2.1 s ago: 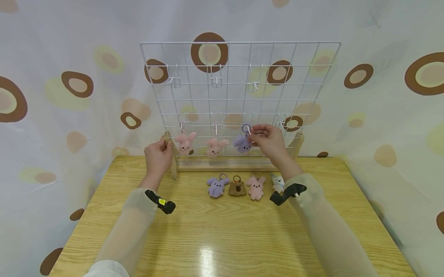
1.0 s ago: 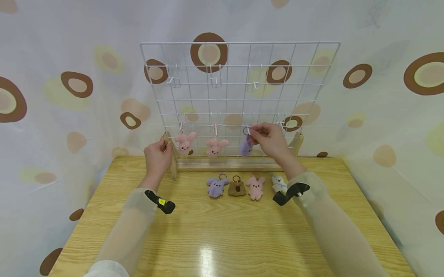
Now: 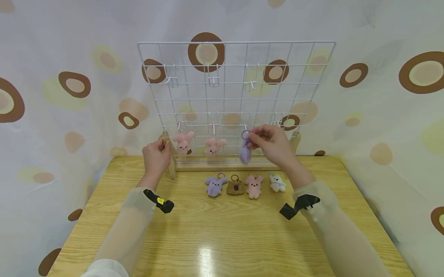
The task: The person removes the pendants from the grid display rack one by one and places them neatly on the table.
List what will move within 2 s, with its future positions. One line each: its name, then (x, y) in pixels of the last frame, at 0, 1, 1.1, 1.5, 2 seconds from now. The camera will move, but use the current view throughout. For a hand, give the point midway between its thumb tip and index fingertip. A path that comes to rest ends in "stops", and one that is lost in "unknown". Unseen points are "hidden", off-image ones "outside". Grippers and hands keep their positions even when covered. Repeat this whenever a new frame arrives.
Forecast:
purple plush bunny pendant: (245, 155) (227, 175) (225, 178) (219, 182) (212, 184)
right hand: (253, 136) (233, 157) (230, 159) (223, 163) (215, 166)

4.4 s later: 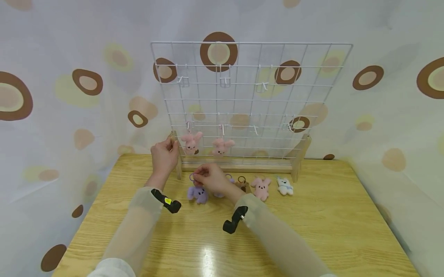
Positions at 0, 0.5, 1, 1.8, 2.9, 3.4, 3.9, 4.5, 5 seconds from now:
right hand: (200, 175) (201, 173) (207, 172) (211, 170) (232, 148) (232, 139) (229, 135) (227, 132) (227, 131)

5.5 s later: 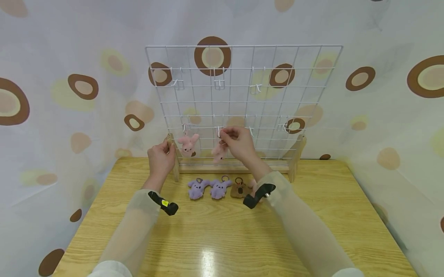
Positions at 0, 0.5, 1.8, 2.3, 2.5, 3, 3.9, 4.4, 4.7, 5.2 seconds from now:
pink plush bunny pendant: (220, 152) (221, 155) (238, 172) (250, 182) (255, 185) (267, 189) (287, 205) (294, 211) (297, 215) (302, 224)
right hand: (225, 134) (225, 135) (241, 151) (256, 161) (262, 165) (276, 173) (298, 188) (305, 194) (309, 197) (313, 206)

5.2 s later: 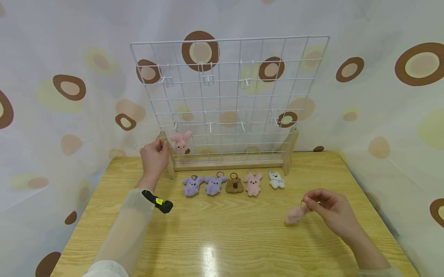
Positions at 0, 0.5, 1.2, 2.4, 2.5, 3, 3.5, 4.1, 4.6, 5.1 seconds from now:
pink plush bunny pendant: (296, 215) (294, 213) (289, 211) (277, 210) (276, 210) (275, 210) (274, 210) (274, 210) (273, 209) (270, 209)
right hand: (306, 197) (299, 193) (292, 187) (274, 184) (275, 184) (275, 185) (274, 183) (273, 183) (273, 181) (270, 176)

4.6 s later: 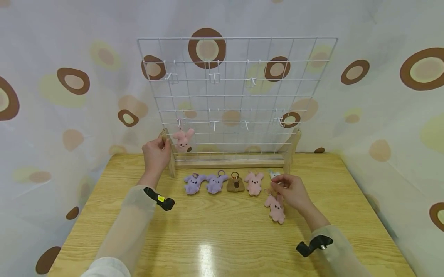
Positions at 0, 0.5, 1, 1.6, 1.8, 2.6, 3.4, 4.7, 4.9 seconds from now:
pink plush bunny pendant: (276, 209) (266, 202) stops
right hand: (275, 181) (271, 176) (265, 169) (254, 160) (249, 157) (236, 153) (225, 146) (202, 140) (197, 138)

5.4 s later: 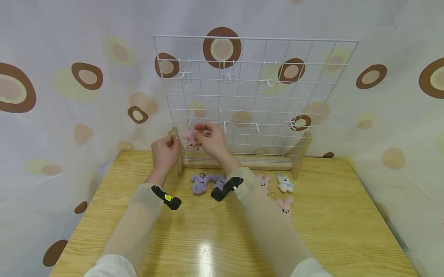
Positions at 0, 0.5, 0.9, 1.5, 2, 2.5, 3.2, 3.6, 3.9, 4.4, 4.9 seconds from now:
pink plush bunny pendant: (191, 141) (190, 142) (191, 143) (192, 143) (192, 147) (196, 151) (206, 155) (216, 159) (225, 162) (238, 168) (250, 172)
right hand: (200, 131) (197, 127) (197, 124) (198, 124) (197, 128) (198, 131) (210, 134) (219, 139) (229, 142) (244, 147) (257, 153)

